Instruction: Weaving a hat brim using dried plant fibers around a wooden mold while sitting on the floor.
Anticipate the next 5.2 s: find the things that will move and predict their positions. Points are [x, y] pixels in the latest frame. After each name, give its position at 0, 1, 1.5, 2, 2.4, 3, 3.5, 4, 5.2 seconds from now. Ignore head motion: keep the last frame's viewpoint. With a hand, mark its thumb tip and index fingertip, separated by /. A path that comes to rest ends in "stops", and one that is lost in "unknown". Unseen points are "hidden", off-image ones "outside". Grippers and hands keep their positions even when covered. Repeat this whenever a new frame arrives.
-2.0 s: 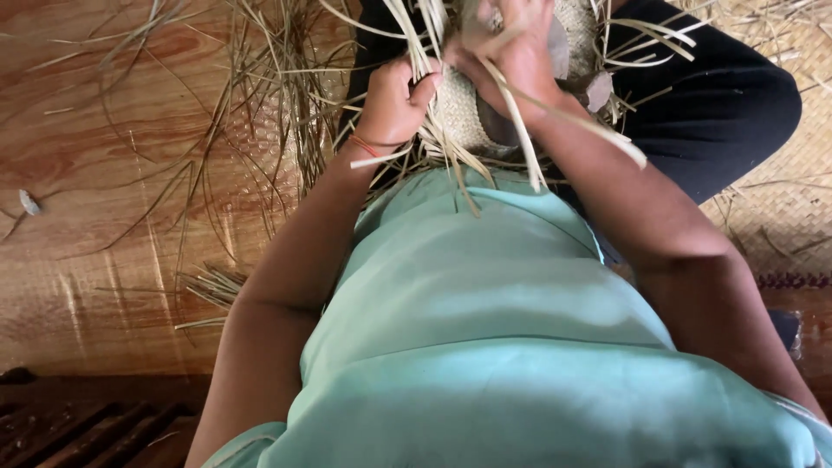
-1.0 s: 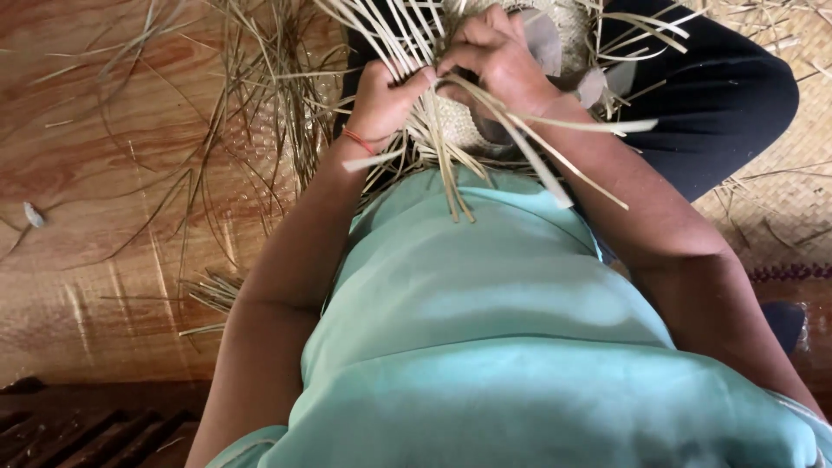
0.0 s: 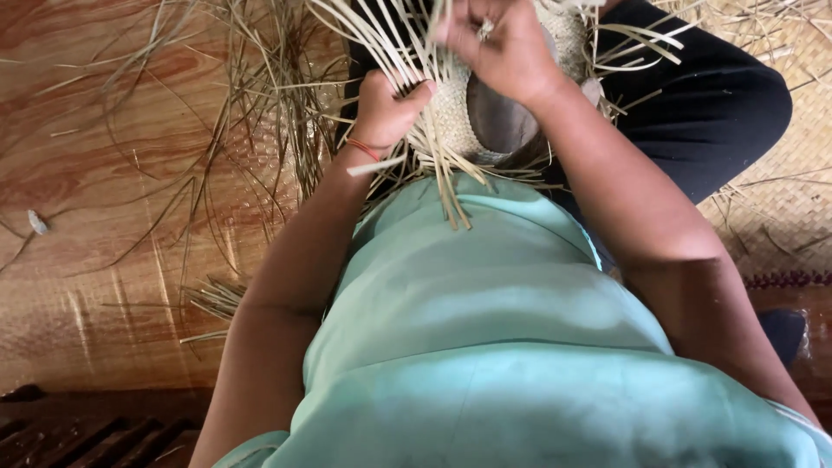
left hand: [428, 90]/[428, 89] [436, 88]/[419, 112] [439, 96]/[436, 90] [437, 95]/[438, 92] [441, 91]/[432, 94] [440, 88]/[432, 98] [444, 88]/[428, 94] [440, 86]/[437, 94] [414, 57]/[423, 62]
right hand: [433, 45]/[441, 44] [455, 77]/[456, 74] [445, 90]/[438, 66] [462, 86]/[451, 87] [434, 34]/[429, 25] [462, 90]/[449, 85] [436, 45]/[440, 29] [457, 58]/[454, 60] [431, 179]/[403, 163]

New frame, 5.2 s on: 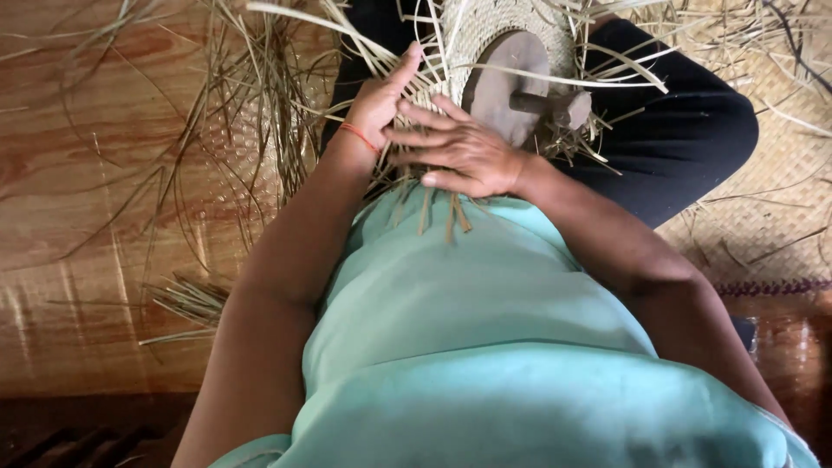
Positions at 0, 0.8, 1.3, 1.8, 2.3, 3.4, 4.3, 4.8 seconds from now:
partly woven straw hat on a wooden mold: [497, 81] [506, 76] [500, 89] [504, 88] [504, 89] [510, 92] [504, 86] [504, 87]
left hand: [415, 54]/[421, 61] [444, 97]/[453, 97] [456, 106]/[457, 98] [457, 114]/[457, 97] [456, 114]/[458, 88] [464, 83]/[425, 111] [461, 80]/[424, 112] [335, 70]/[384, 103]
right hand: [427, 178]/[398, 160] [489, 176]/[472, 145] [479, 87]/[470, 71] [473, 100]/[461, 85] [469, 95]/[469, 79] outside outside outside

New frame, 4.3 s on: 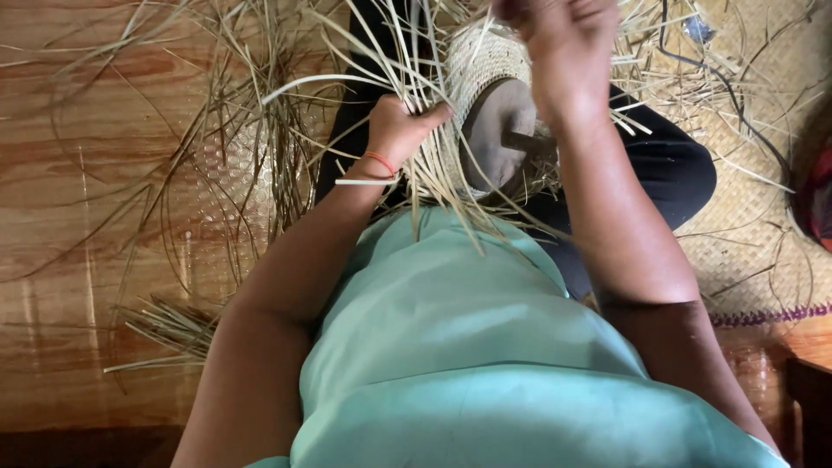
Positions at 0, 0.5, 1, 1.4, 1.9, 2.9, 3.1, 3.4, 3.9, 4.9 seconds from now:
left hand: [448, 107]/[412, 134] [332, 90]/[375, 123] [429, 101]/[426, 93] [425, 127]/[420, 117] [412, 124]/[398, 143] [406, 127]/[392, 138] [404, 125]/[406, 127] [409, 121]/[410, 136] [406, 130]/[391, 145] [410, 122]/[398, 147]
right hand: outside [613, 7]/[598, 15] [621, 11]/[605, 26] [628, 17]/[611, 24] [602, 29]/outside [475, 137]/[458, 90] [458, 143]/[447, 87] [443, 144]/[449, 86] [418, 157]/[422, 116] [422, 144]/[425, 116]

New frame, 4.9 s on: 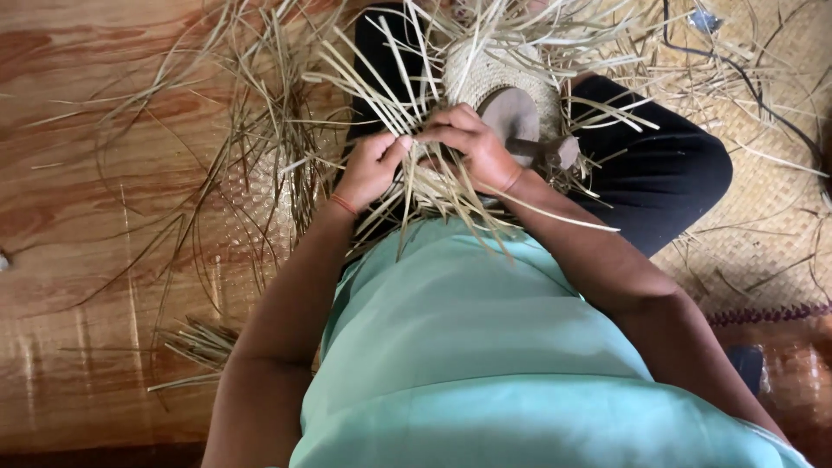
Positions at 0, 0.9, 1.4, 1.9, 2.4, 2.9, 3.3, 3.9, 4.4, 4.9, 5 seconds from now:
left hand: [408, 142]/[399, 167] [407, 143]/[397, 167] [406, 152]/[398, 167] [397, 153]/[404, 151] [403, 144]/[410, 143] [397, 149]/[405, 153] [402, 146]/[415, 156] [401, 155]/[407, 148] [405, 145]/[408, 159] [404, 150]/[408, 158] [403, 149]/[407, 149]
right hand: [418, 163]/[418, 136] [422, 145]/[422, 143] [411, 154]/[411, 137] [409, 136]/[408, 129] [404, 133]/[403, 124] [417, 165]/[409, 162] [418, 155]/[414, 147] [408, 141]/[404, 119] [425, 157]/[421, 155] [425, 154]/[418, 151] [422, 137]/[423, 135]

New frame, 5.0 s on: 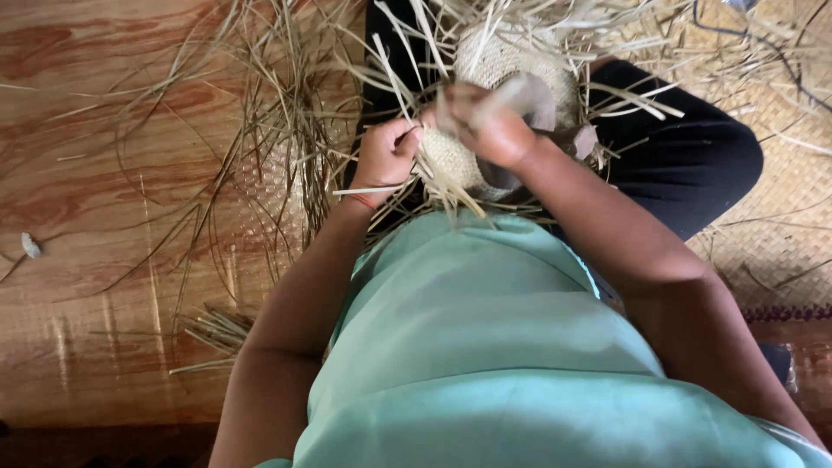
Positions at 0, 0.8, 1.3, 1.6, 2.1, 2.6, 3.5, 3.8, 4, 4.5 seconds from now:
left hand: [417, 136]/[421, 136] [420, 130]/[423, 134] [421, 128]/[421, 123] [428, 129]/[427, 128] [429, 128]/[429, 123] [428, 128]/[429, 125] [430, 120]/[426, 114] [424, 114]/[427, 106] [422, 112]/[422, 102] [418, 109]/[420, 99]
right hand: [436, 123]/[437, 121] [449, 123]/[445, 115] [431, 118]/[443, 111] [438, 131]/[437, 125] [434, 115]/[461, 114] [450, 125]/[449, 117] [438, 116]/[448, 102] [434, 112]/[446, 110] [433, 109]/[442, 103] [441, 128]/[441, 102]

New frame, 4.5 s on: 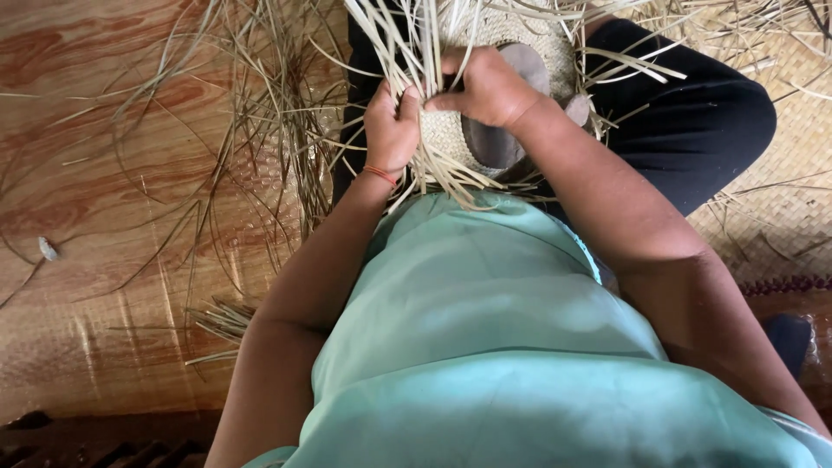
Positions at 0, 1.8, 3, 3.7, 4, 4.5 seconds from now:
left hand: [413, 91]/[414, 81] [423, 102]/[423, 95] [420, 96]/[429, 89] [430, 103]/[422, 99] [427, 97]/[428, 103] [439, 104]/[417, 106]
right hand: [437, 110]/[435, 82] [439, 85]/[442, 79] [433, 87]/[436, 86] [425, 58]/[438, 55] [443, 102]/[449, 104] [440, 59]/[445, 58]

